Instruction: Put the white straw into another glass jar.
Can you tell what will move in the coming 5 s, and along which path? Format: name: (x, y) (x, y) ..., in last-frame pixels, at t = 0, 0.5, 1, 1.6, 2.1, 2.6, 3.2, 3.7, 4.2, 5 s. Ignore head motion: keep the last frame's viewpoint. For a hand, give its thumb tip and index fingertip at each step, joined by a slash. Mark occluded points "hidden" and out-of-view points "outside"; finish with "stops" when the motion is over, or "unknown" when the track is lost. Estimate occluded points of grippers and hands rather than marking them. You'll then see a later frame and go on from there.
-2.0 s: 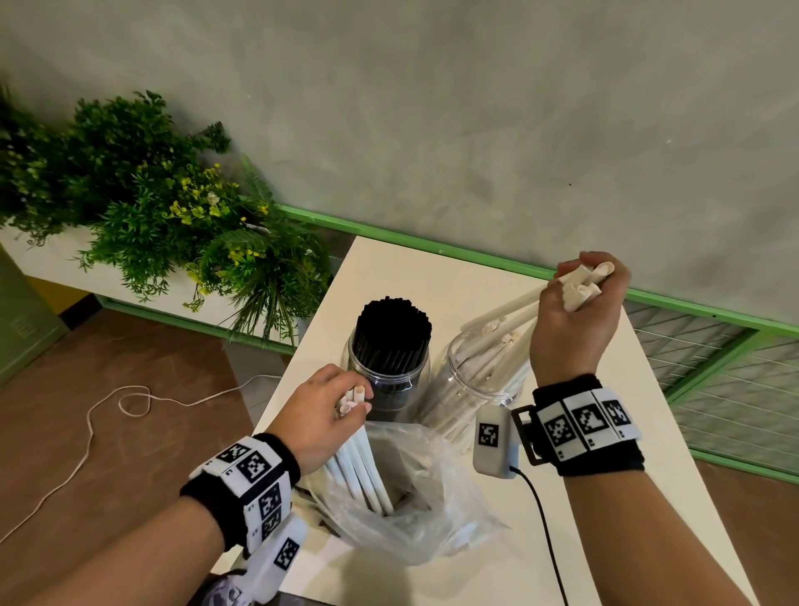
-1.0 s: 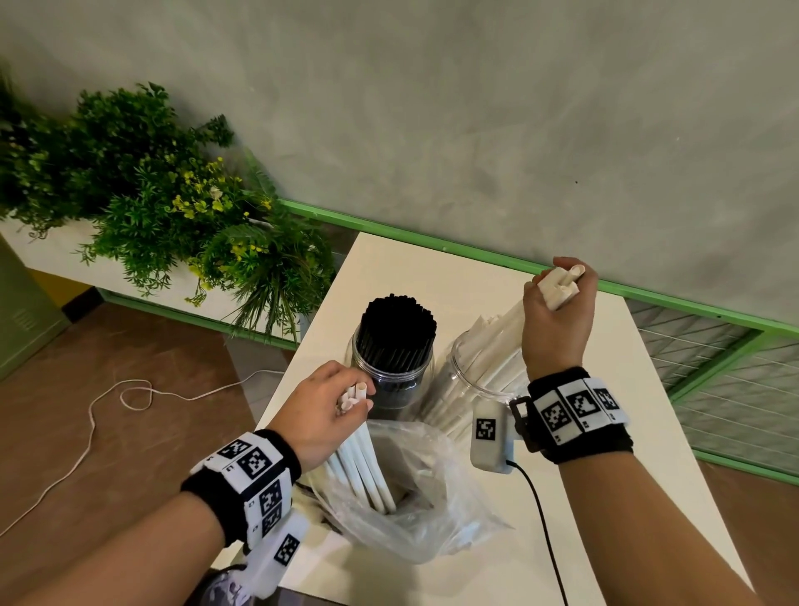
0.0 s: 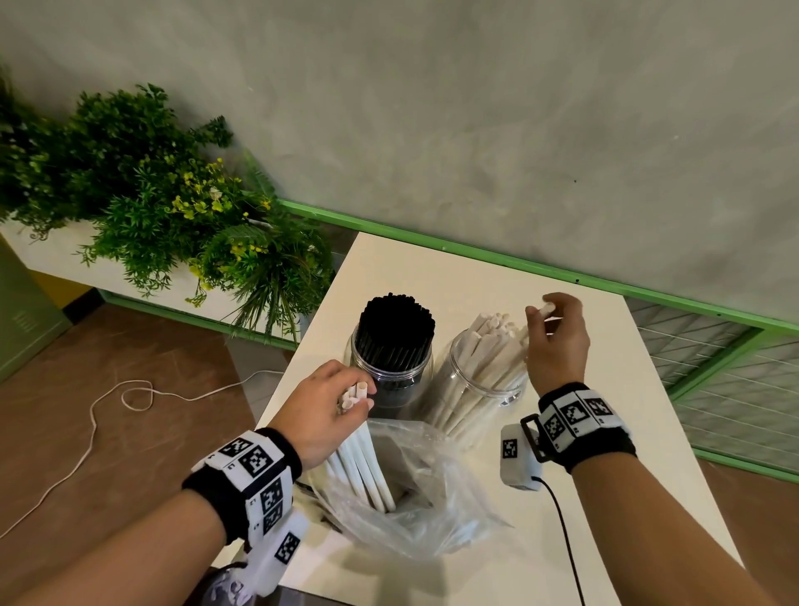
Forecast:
right hand: (534, 307)/(542, 301) (497, 323)/(495, 303) (493, 321)/(488, 321) (511, 336)/(521, 305) (480, 346)/(488, 308) (462, 334)/(477, 322) (465, 324)/(463, 313) (478, 323)/(480, 312) (459, 339)/(454, 322) (459, 314)/(470, 302)

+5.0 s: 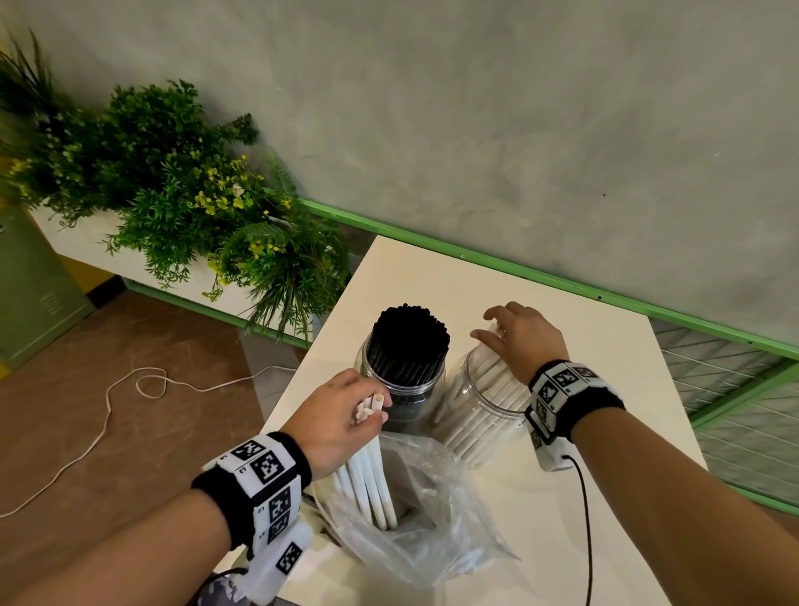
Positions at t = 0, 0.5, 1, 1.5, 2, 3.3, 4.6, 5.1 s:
bunch of white straws: (366, 464) (366, 464) (366, 465) (366, 467) (366, 467) (364, 466) (348, 460) (354, 467)
left hand: (384, 415)/(393, 408) (384, 416)/(391, 408) (382, 416)/(392, 409) (383, 418)/(390, 410) (381, 420)/(389, 410) (380, 417)/(388, 407) (361, 429)/(359, 398) (379, 425)/(378, 410)
right hand: (475, 330)/(487, 318) (483, 351)/(492, 311) (484, 325)/(488, 326) (503, 328)/(505, 331) (522, 330)/(503, 330) (504, 357)/(483, 358) (351, 443)/(355, 406) (361, 440)/(368, 419)

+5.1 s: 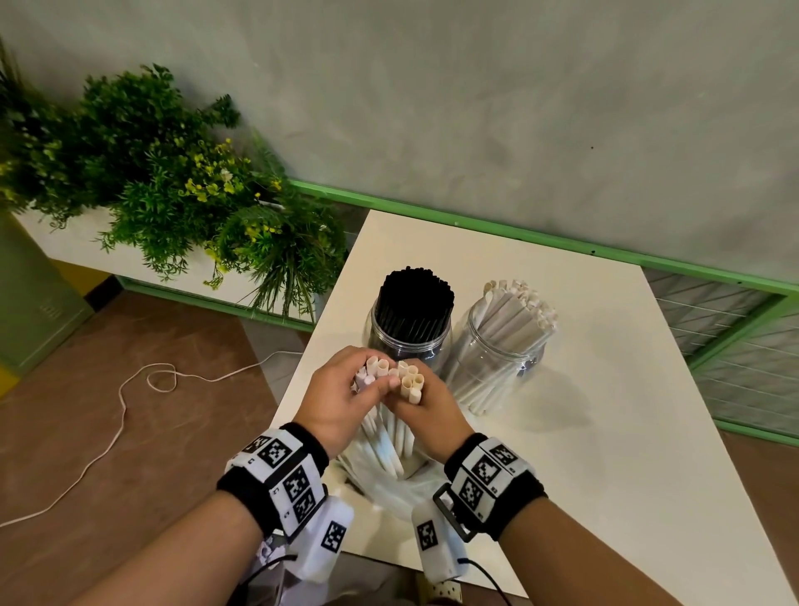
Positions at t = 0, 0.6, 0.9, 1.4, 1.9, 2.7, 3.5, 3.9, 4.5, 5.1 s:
bunch of white straws: (406, 417) (433, 421) (486, 355) (576, 279) (535, 299) hidden hidden hidden hidden hidden
left hand: (397, 376)/(395, 364) (390, 372)/(399, 368) (385, 363)/(394, 362) stops
right hand: (381, 393)/(385, 375) (431, 377)/(433, 342) (515, 302)/(534, 268) (629, 244)/(665, 212) (561, 259)/(581, 224) (489, 294)/(468, 282) (514, 273)/(501, 278) (528, 267)/(521, 261) (485, 313)/(491, 277) (488, 304)/(482, 281)

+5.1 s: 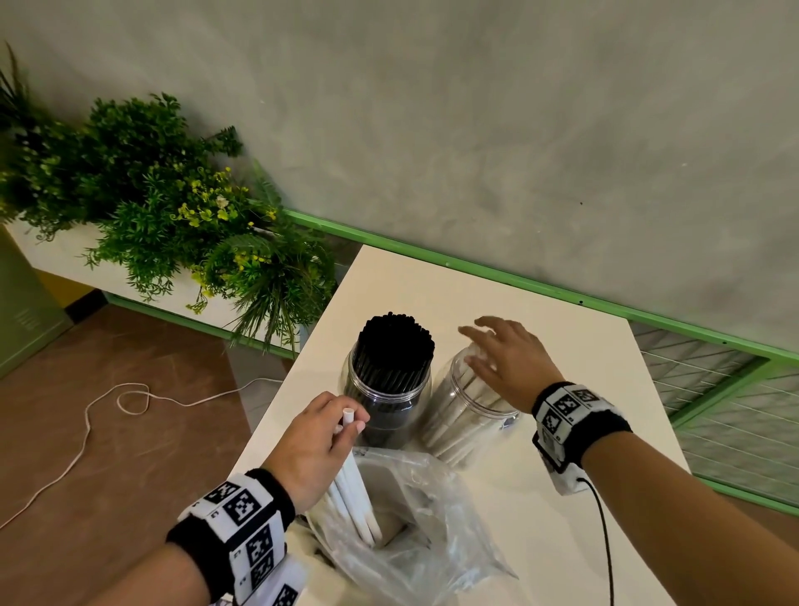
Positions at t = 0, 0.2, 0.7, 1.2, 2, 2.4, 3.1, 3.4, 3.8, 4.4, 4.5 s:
bunch of white straws: (350, 481) (350, 481) (349, 483) (350, 483) (330, 482) (333, 482) (342, 475) stops
bunch of white straws: hidden hidden hidden hidden (368, 480) (385, 476) (559, 336) (542, 334) (529, 346) hidden hidden
left hand: (360, 417)/(369, 418) (360, 420)/(369, 420) (360, 420)/(370, 422) (365, 422)/(368, 406) (352, 485)/(348, 440) (358, 468)/(360, 447) (366, 461)/(368, 449) (365, 462)/(365, 449) stops
right hand: (469, 357)/(464, 332) (468, 355)/(467, 338) (457, 349)/(472, 338) (471, 371)/(482, 333) (328, 507)/(339, 450) (352, 471)/(354, 449) (563, 306)/(587, 297) (550, 299)/(575, 291) (536, 321)/(559, 308) (511, 340)/(524, 301) (501, 349)/(495, 317)

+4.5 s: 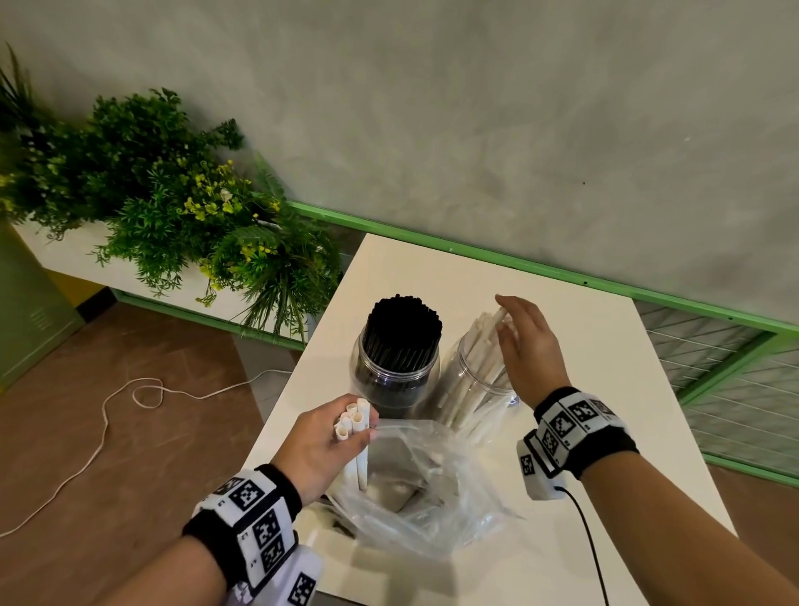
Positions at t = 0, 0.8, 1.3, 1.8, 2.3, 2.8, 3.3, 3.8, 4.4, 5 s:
bunch of white straws: (355, 446) (355, 447) (355, 444) (356, 442) (348, 443) (369, 454) (420, 469) (554, 376) (564, 319) (515, 340)
left hand: (375, 434)/(375, 420) (376, 433)/(376, 422) (378, 429)/(377, 424) (375, 430)/(377, 424) (369, 431)/(367, 417) (365, 469)/(372, 422) (347, 480)/(349, 441) (347, 444)/(360, 425) (486, 402)/(491, 362) (485, 381)/(483, 344)
right hand: (507, 325)/(501, 295) (474, 376)/(483, 320) (477, 356)/(510, 300) (490, 331)/(498, 309) (412, 421)/(411, 387) (339, 469)/(345, 433) (412, 446)/(421, 424) (560, 333)/(566, 339) (570, 277)/(573, 280) (500, 313)/(510, 317)

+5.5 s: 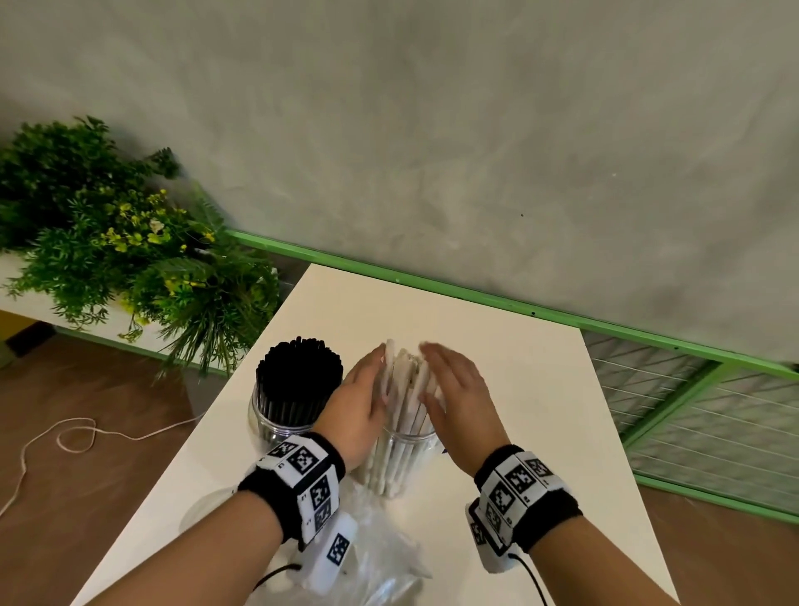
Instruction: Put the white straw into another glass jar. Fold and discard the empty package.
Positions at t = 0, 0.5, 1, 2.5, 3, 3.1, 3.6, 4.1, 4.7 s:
clear plastic bag: (343, 556) (343, 556) (343, 556) (343, 556) (343, 556) (343, 556) (320, 539) (359, 510) (382, 443)
left hand: (383, 393)/(383, 341) (402, 384)/(421, 355) (373, 404)/(397, 357) (393, 403)/(375, 355) (384, 411)/(377, 368) (372, 434)/(381, 400) (213, 511)/(202, 535) (235, 569)/(258, 540) (224, 475)/(283, 437)
right hand: (427, 393)/(426, 343) (437, 404)/(425, 368) (414, 397)/(414, 356) (405, 410)/(426, 348) (405, 399)/(427, 349) (409, 409)/(420, 366) (389, 565)/(383, 553) (431, 593)/(389, 563) (513, 523)/(475, 504)

